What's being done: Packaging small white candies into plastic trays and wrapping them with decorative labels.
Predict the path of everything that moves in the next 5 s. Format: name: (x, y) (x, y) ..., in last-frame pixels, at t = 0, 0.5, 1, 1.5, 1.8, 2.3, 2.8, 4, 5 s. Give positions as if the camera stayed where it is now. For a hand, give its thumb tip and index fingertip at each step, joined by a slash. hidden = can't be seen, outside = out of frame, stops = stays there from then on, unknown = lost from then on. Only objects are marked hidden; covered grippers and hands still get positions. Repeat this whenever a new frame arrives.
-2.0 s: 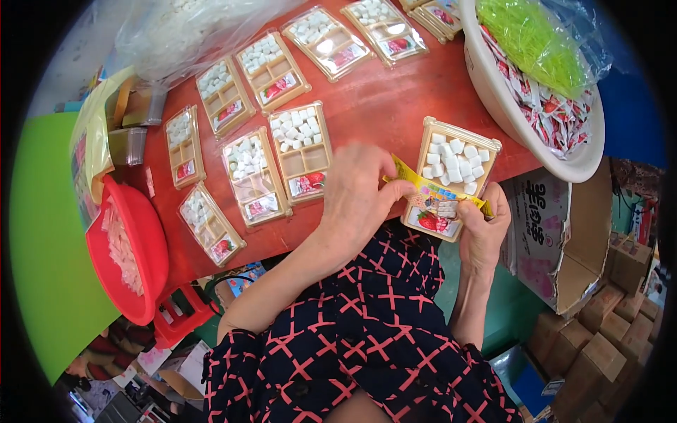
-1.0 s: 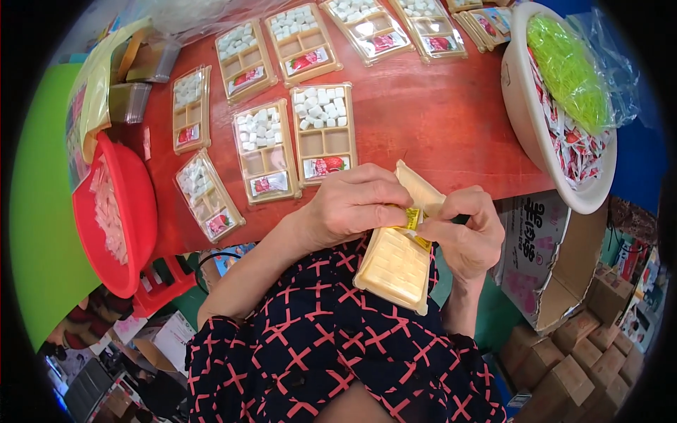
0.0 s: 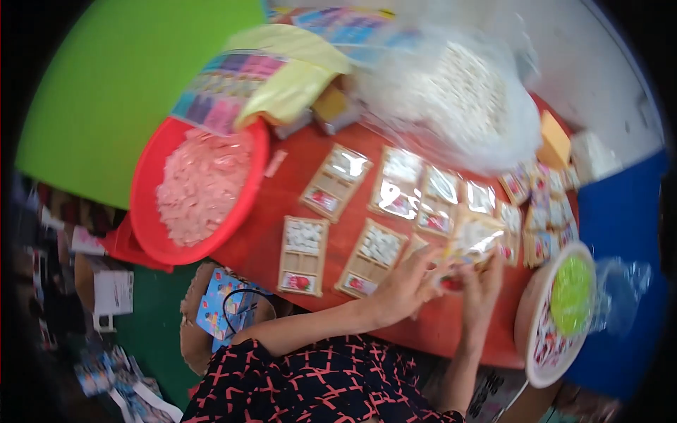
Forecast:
tan plastic candy tray: (469, 250) (533, 187) hidden hidden hidden hidden hidden hidden hidden
yellow-backed sheet of colorful labels: (259, 79) (259, 79) (259, 79) (256, 104) (265, 108) (262, 106) (250, 49) (267, 104) (241, 135)
left hand: (438, 291)/(440, 256) (366, 255)/(375, 251) (236, 192)/(238, 180) (287, 86)/(289, 54) (280, 110)/(279, 84) (276, 104)/(272, 71) (216, 52)/(175, 39) (282, 76)/(278, 50) (301, 44)/(288, 51)
right hand: (465, 267)/(480, 243) (525, 201)/(537, 189) (381, 79)/(386, 62) (292, 91)/(317, 58) (283, 125)/(307, 88) (301, 106)/(332, 84) (312, 27)/outside (395, 58)/(401, 60) (341, 81)/(314, 52)

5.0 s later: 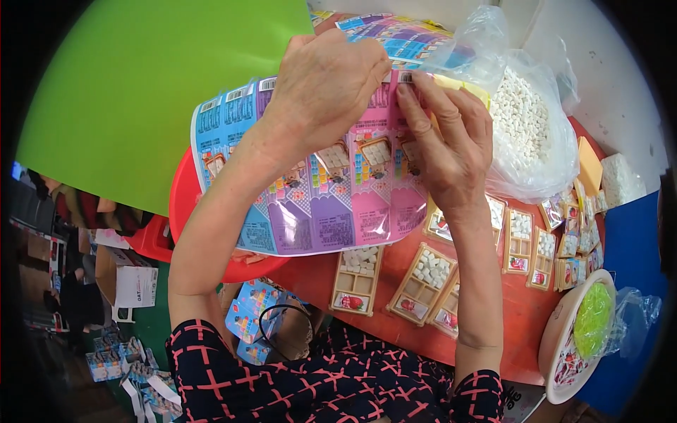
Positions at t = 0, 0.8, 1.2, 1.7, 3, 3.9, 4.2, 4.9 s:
yellow-backed sheet of colorful labels: (323, 164) (318, 179) (324, 175) (298, 14) (372, 103) stops
pink label strip: (408, 159) (411, 165) (422, 168) (574, 235) (499, 377) (480, 325) (478, 322) (473, 334)
tan plastic candy tray: (447, 307) (447, 307) (447, 307) (447, 307) (484, 315) (483, 315) (483, 315) (477, 327)
left hand: (386, 69)/(369, 73) (394, 68)/(375, 80) (400, 86)/(386, 82) (280, 24)/(283, 13) (464, 326)/(470, 302) (464, 326)/(460, 305) (463, 320)/(457, 301) (455, 328)/(459, 306)
right hand: (423, 115)/(404, 82) (423, 109)/(408, 74) (432, 100)/(425, 82) (600, 280)/(599, 258) (543, 358)/(536, 357) (500, 323)/(514, 330) (496, 316)/(513, 325) (490, 330)/(503, 335)

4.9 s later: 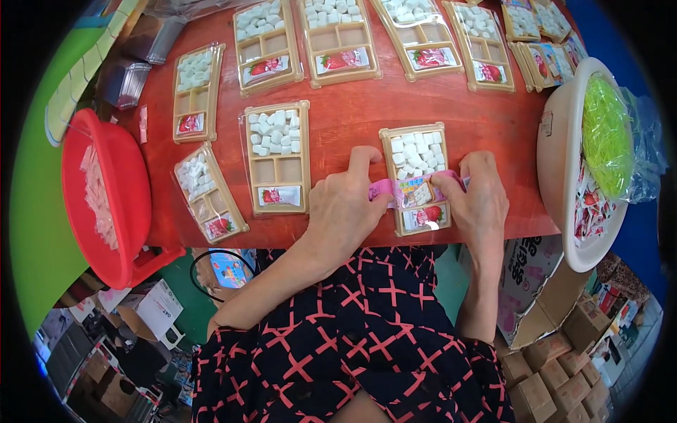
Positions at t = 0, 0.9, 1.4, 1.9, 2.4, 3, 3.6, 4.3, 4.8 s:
pink label strip: (415, 190) (413, 188) (418, 197) (425, 195) (415, 190) (410, 194) (400, 195) (406, 190) (411, 194)
left hand: (383, 191)/(370, 158) (379, 213)/(387, 172) (400, 228)/(416, 194) (410, 222)/(420, 191) (397, 203)/(425, 126) (395, 184)/(409, 115) (404, 144)/(409, 114) (398, 145)/(396, 121) (406, 145)/(402, 130)
right hand: (442, 175)/(468, 178) (438, 179)/(463, 190) (435, 193)/(457, 205) (440, 185)/(463, 197) (438, 183)/(460, 192) (437, 184)/(455, 187) (436, 185)/(455, 189) (434, 181)/(457, 193) (438, 185)/(459, 193)

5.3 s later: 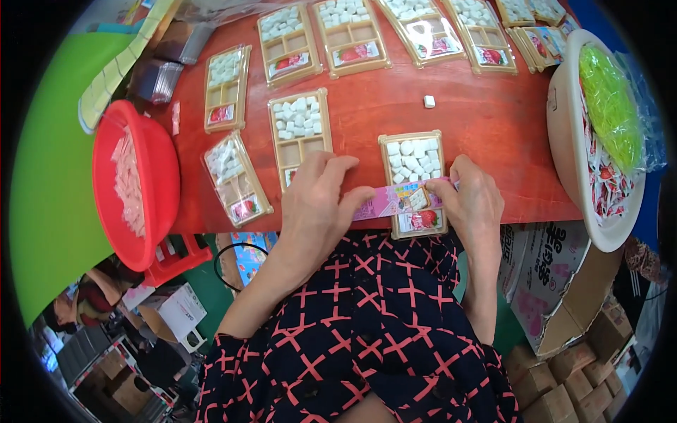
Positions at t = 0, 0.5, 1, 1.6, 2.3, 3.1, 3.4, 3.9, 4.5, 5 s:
pink label strip: (404, 199) (429, 205) (463, 215) (460, 216) (459, 181) (438, 136) (444, 166) (408, 196) (405, 202) (412, 208)
tan plastic candy tray: (415, 185) (429, 194) (465, 203) (463, 205) (469, 164) (460, 122) (455, 145) (400, 213) (410, 221) (404, 224)
left hand: (370, 190)/(351, 166) (414, 198)/(389, 182) (452, 207)/(438, 196) (455, 210)/(453, 189) (441, 158)/(423, 113) (423, 140)/(405, 123) (423, 168)/(417, 142) (387, 209)/(384, 198) (390, 220)/(406, 221) (392, 217)/(395, 205)
right hand: (433, 180)/(460, 185) (449, 193)/(471, 195) (482, 210)/(499, 224) (480, 209)/(503, 226) (479, 175)/(510, 190) (473, 148)/(498, 177) (463, 160)/(497, 185) (454, 213)/(462, 204) (440, 220)/(445, 208) (420, 220)/(435, 190)

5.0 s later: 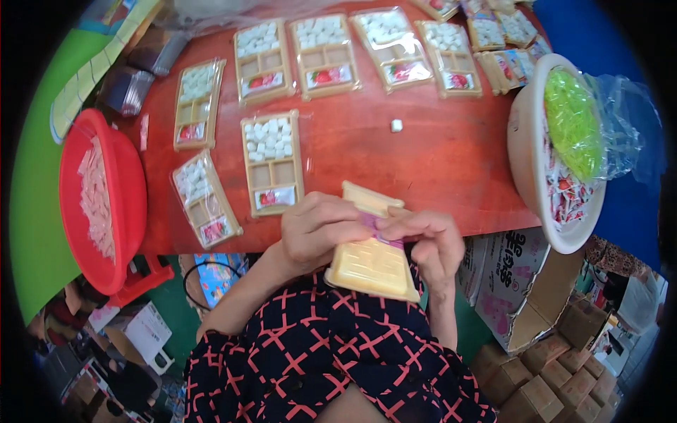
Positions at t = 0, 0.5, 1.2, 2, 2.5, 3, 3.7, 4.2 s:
yellow-backed sheet of colorful labels: (97, 66) (97, 66) (97, 66) (92, 70) (86, 36) (71, 77) stops
pink label strip: (381, 227) (471, 37) hidden hidden hidden hidden hidden hidden
tan plastic candy tray: (373, 243) (475, 26) hidden hidden hidden hidden hidden hidden
small white candy: (397, 126) (397, 126) outside hidden hidden hidden hidden hidden
blue label strip: hidden hidden hidden hidden (71, 82) (76, 88) (77, 91) (85, 86)
left hand: (361, 236)/(365, 226) (345, 183)/(328, 135) (332, 194)/(341, 185) (60, 158)/(46, 145) (56, 83)/(57, 78) (56, 80)/(63, 74) unknown
right hand: (388, 239)/(402, 211) (496, 39)/(499, 26) outside (119, 69)/(98, 64) unknown

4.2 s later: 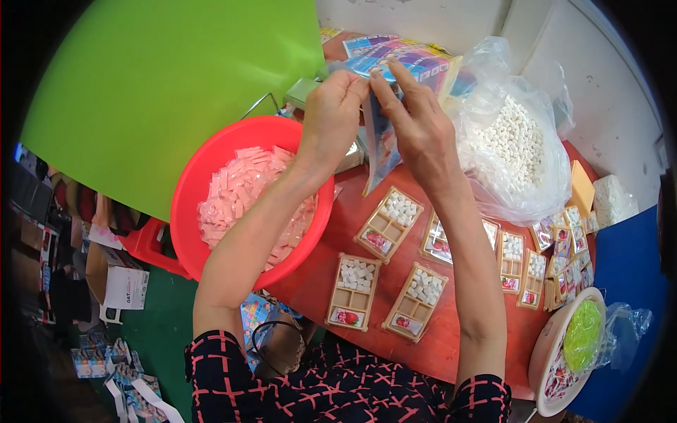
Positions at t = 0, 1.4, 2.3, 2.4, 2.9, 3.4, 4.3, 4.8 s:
yellow-backed sheet of colorful labels: (383, 132) (375, 149) (283, 77) (306, 88) stops
blue label strip: (376, 143) (386, 150) (540, 307) (533, 322) (503, 337) stops
tan plastic candy tray: (416, 301) (416, 301) (416, 301) (416, 301) (414, 301) (430, 304) (437, 306) (441, 313)
left hand: (362, 79)/(367, 94) (379, 92)/(386, 103) (239, 70)/(233, 60) (263, 109)/(260, 99) (404, 284)/(391, 268) (416, 294)/(410, 281) (431, 289)/(437, 266) (435, 290)/(437, 274)
right hand: (399, 106)/(378, 79) (407, 117)/(399, 106) (572, 338)/(568, 322) (564, 352)/(561, 336) (542, 360)/(534, 359) stops

